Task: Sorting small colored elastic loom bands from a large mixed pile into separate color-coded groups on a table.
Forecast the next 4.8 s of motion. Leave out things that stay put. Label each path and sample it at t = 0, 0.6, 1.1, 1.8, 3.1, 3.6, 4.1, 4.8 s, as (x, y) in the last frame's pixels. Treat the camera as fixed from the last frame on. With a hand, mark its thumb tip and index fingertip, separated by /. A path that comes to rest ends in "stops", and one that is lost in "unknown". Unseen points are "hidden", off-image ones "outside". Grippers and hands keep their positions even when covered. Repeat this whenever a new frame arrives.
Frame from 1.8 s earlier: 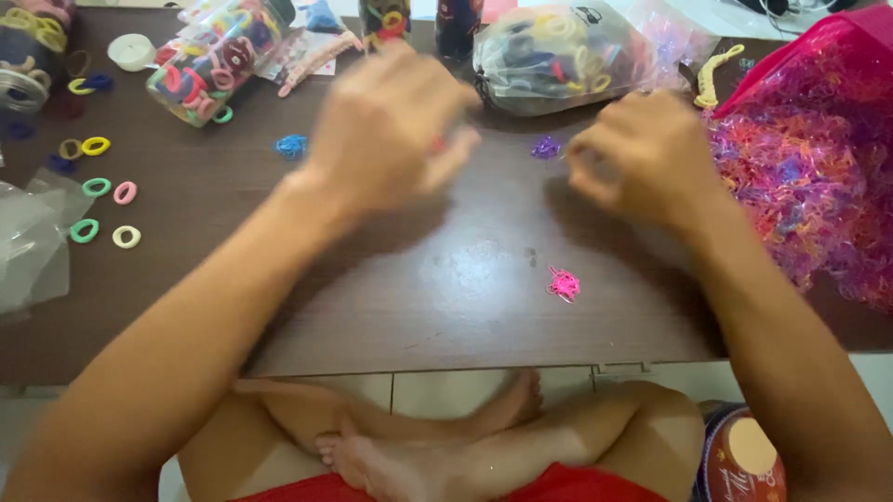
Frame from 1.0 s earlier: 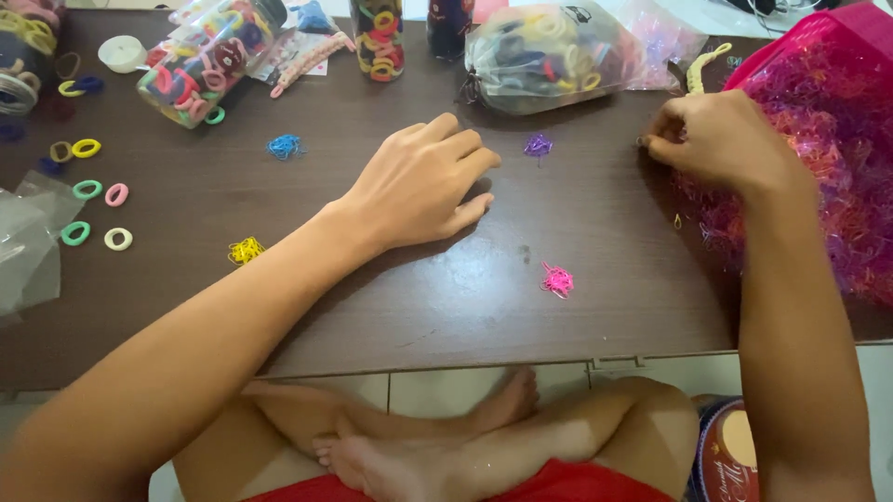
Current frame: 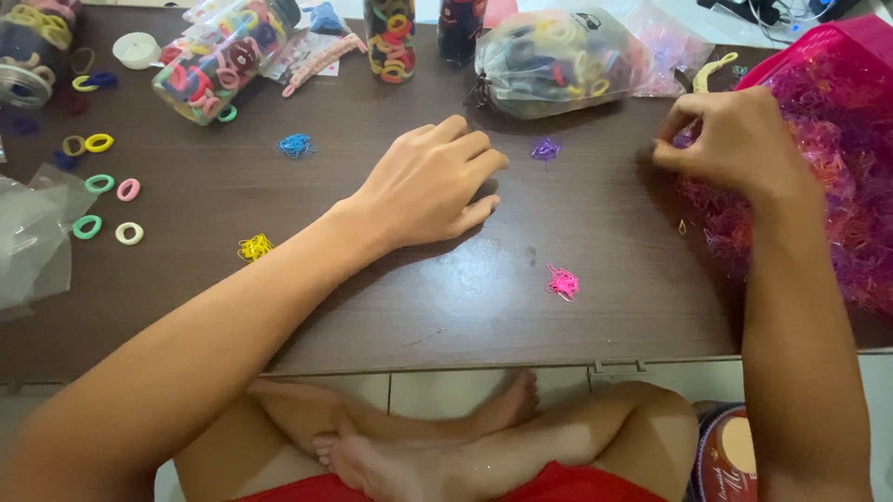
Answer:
small yellow loom band: (656, 144) (518, 195) (435, 113) (249, 233) hidden hidden hidden hidden
left hand: (492, 192)/(496, 162) (507, 192)/(495, 175) (417, 112)/(405, 95) (237, 233)/(235, 228) (367, 239)/(374, 202) (543, 220)/(537, 207) (548, 214)/(543, 205) (549, 216)/(547, 206)
right hand: (666, 149)/(671, 133) (524, 185)/(523, 182) (557, 150)/(561, 142) (592, 132)/(589, 121) (716, 112)/(702, 108) (717, 115)/(711, 112) (735, 136)/(717, 123) (732, 186)/(724, 159)

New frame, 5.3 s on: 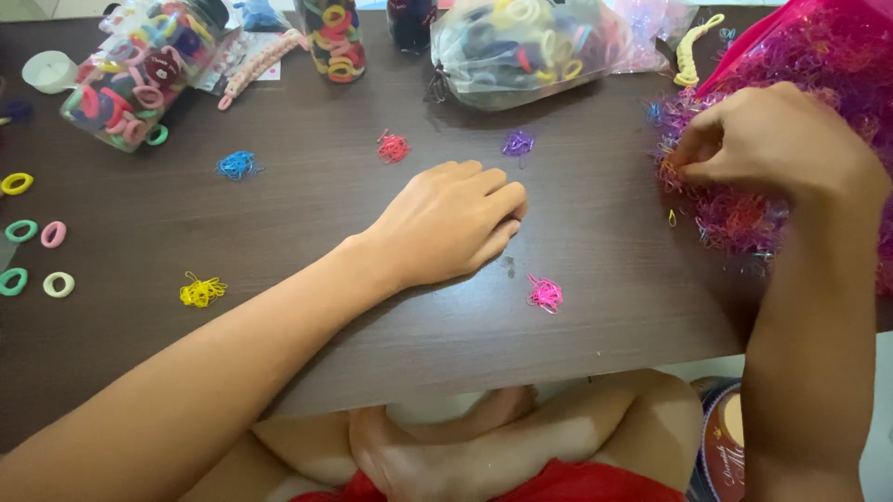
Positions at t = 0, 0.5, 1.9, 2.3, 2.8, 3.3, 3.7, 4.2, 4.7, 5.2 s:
small pink loom band: hidden hidden hidden hidden hidden (609, 216) (521, 313) hidden hidden hidden
left hand: (514, 220)/(508, 211) (513, 221)/(505, 215) (509, 224)/(502, 216) (511, 224)/(504, 215) (510, 225)/(503, 216) (509, 225)/(505, 216) (510, 228)/(505, 214) (532, 334)/(559, 271) (550, 324)/(548, 302) (552, 321)/(569, 286)
right hand: (701, 181)/(688, 165) (703, 168)/(692, 153) (671, 175)/(676, 166) (686, 168)/(691, 156) (687, 166)/(690, 151) (632, 214)/(614, 204) (576, 244)/(559, 239) (589, 177)/(582, 160) (697, 73)/(695, 57) (665, 101)/(670, 92)

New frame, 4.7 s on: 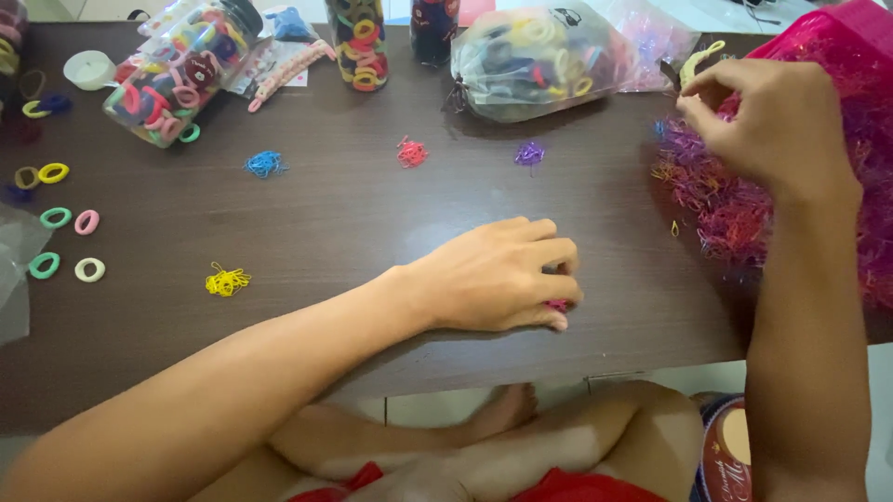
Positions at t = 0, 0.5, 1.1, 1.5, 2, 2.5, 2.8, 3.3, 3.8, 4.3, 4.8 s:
small blue loom band: hidden hidden hidden (662, 123) (533, 180) hidden hidden hidden hidden hidden hidden
left hand: (560, 322)/(559, 302) (562, 320)/(579, 286) (560, 321)/(577, 284) (560, 317)/(577, 279) (525, 194)/(518, 169) (332, 106)/(326, 100) (219, 148)/(205, 123) (235, 123)/(225, 109) (470, 170)/(444, 159) (504, 235)/(464, 227) (508, 233)/(466, 225)
right hand: (697, 96)/(695, 81) (666, 121)/(671, 113) (664, 122)/(669, 108) (689, 122)/(672, 103) (543, 187)/(540, 180) (557, 171)/(558, 147) (560, 174)/(562, 154) (620, 117)/(618, 102) (685, 149)/(677, 131) (657, 114)/(667, 112) (663, 104)/(673, 105)

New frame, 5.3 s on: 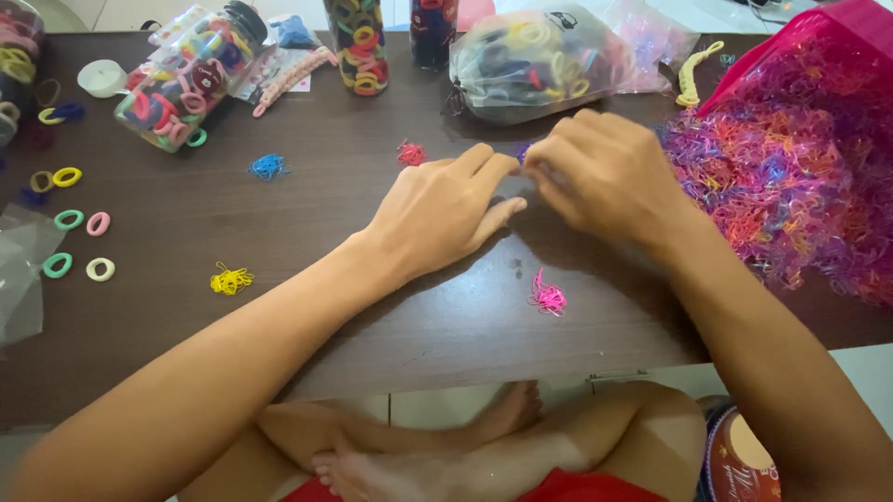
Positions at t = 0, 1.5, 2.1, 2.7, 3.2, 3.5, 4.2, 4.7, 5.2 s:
small purple loom band: hidden hidden hidden (564, 126) (534, 149) (525, 151) hidden hidden hidden
left hand: (515, 200)/(510, 163) (453, 149)/(429, 145) (500, 238)/(463, 226) (495, 233)/(462, 229) (497, 232)/(461, 229) (497, 231)/(461, 228) (550, 233)/(518, 239) (519, 230)/(504, 230) (514, 231)/(499, 230)
right hand: (532, 165)/(536, 157) (686, 99)/(682, 94) (637, 140)/(649, 132) (574, 136)/(571, 127) (548, 167)/(549, 140) (524, 165)/(531, 136) (699, 77)/(696, 76) (682, 154)/(665, 148) (669, 175)/(661, 160)

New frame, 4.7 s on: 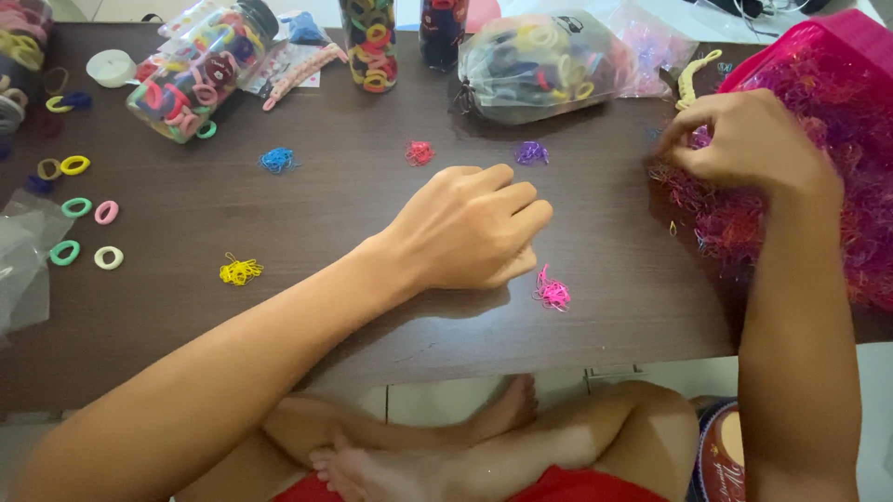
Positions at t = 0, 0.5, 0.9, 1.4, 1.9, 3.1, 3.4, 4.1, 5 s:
small yellow loom band: (656, 170) (650, 174) (632, 161) (537, 206) hidden (249, 260) hidden hidden hidden
left hand: (524, 228)/(509, 227) (518, 228)/(504, 227) (515, 228)/(501, 227) (533, 209)/(519, 191) (486, 172)/(480, 159) (243, 276)/(250, 250) (242, 276)/(252, 245) (464, 230)/(455, 217) (508, 234)/(507, 231)
right hand: (680, 158)/(663, 152) (667, 178)/(659, 163) (644, 167)/(642, 155) (549, 212)/(545, 202) (548, 209)/(534, 189) (541, 217)/(530, 204) (542, 214)/(530, 198) (688, 136)/(670, 120) (672, 156)/(682, 141)

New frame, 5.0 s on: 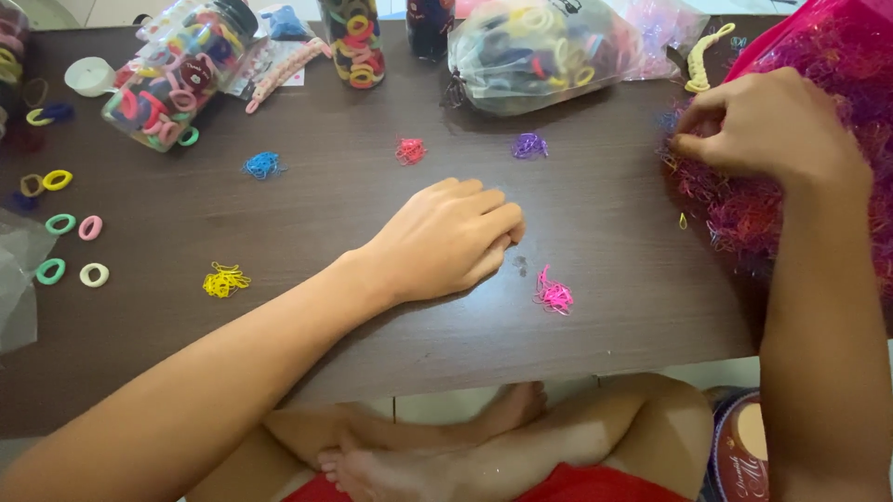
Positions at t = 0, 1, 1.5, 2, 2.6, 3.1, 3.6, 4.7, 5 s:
right hand: (683, 144)/(694, 126) (678, 163)/(692, 143) (684, 134)/(694, 129) (674, 145)/(661, 135) (661, 133)/(651, 118) (652, 144)/(639, 125) (684, 159)/(677, 148) (695, 154)/(692, 158) (680, 179)/(673, 168)

